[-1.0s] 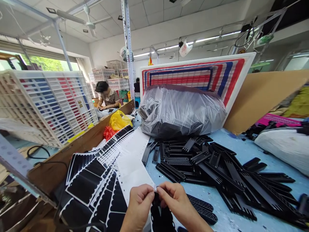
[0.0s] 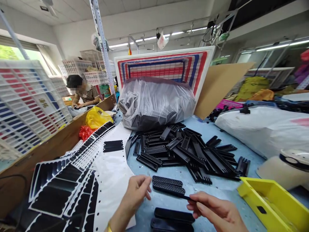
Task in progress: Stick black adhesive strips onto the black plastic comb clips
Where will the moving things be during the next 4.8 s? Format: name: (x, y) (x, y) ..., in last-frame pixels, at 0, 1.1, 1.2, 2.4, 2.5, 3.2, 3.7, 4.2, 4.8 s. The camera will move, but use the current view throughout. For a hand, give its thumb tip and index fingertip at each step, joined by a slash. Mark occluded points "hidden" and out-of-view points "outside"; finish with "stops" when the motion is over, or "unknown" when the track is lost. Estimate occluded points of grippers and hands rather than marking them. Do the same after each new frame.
black adhesive strip: hidden (175, 194) (184, 187) (165, 192) stops
black plastic comb clip: (168, 188) (168, 188) (168, 188) (164, 195) stops
left hand: (151, 176)/(150, 185) (155, 188)/(151, 189) (152, 189)/(151, 187) (155, 193)/(155, 187) (155, 193)/(155, 187) (154, 190)/(154, 186) (154, 183)/(155, 189) stops

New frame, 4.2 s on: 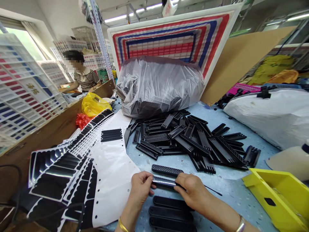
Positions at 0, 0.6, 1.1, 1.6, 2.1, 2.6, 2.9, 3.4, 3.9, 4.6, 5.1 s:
left hand: (156, 174)/(155, 178) (155, 173)/(155, 178) (154, 173)/(155, 177) (154, 173)/(155, 177) (156, 184)/(158, 176) (155, 185)/(158, 180) (154, 186)/(158, 182) (154, 186)/(157, 179) (155, 186)/(157, 179) (156, 185)/(157, 180) (155, 178)/(157, 179)

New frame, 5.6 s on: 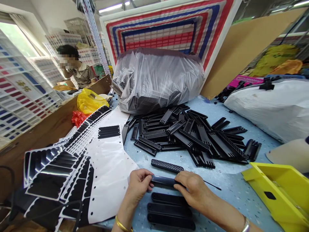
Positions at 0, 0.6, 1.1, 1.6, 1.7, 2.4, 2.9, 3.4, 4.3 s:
right hand: (177, 183)/(175, 187) (175, 185)/(173, 186) (176, 186)/(171, 185) (175, 185)/(171, 183) (175, 185)/(171, 183) (176, 185)/(171, 183) (195, 179)/(191, 180) (181, 192)/(180, 181) (181, 177)/(186, 184)

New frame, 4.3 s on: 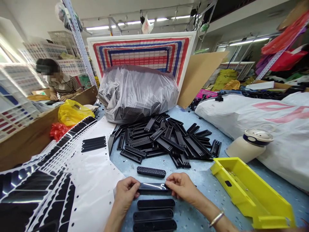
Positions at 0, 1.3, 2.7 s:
left hand: (140, 182)/(139, 187) (152, 185)/(147, 182) (136, 178)/(137, 186)
right hand: (163, 179)/(168, 186) (159, 184)/(159, 192) (159, 184)/(157, 189)

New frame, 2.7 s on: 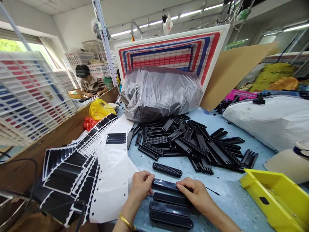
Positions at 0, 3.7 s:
white backing sheet with black strips: (114, 171) (139, 190)
left hand: (153, 174)/(153, 181) (113, 204)/(114, 185)
right hand: (176, 184)/(173, 188) (146, 180)/(143, 174)

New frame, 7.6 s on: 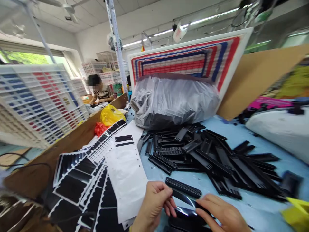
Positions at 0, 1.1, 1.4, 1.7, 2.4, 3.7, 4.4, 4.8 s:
black adhesive strip: (185, 205) (183, 197) stops
black plastic comb clip: (183, 188) (183, 200) stops
left hand: (176, 187)/(173, 197) (166, 199)/(172, 193) stops

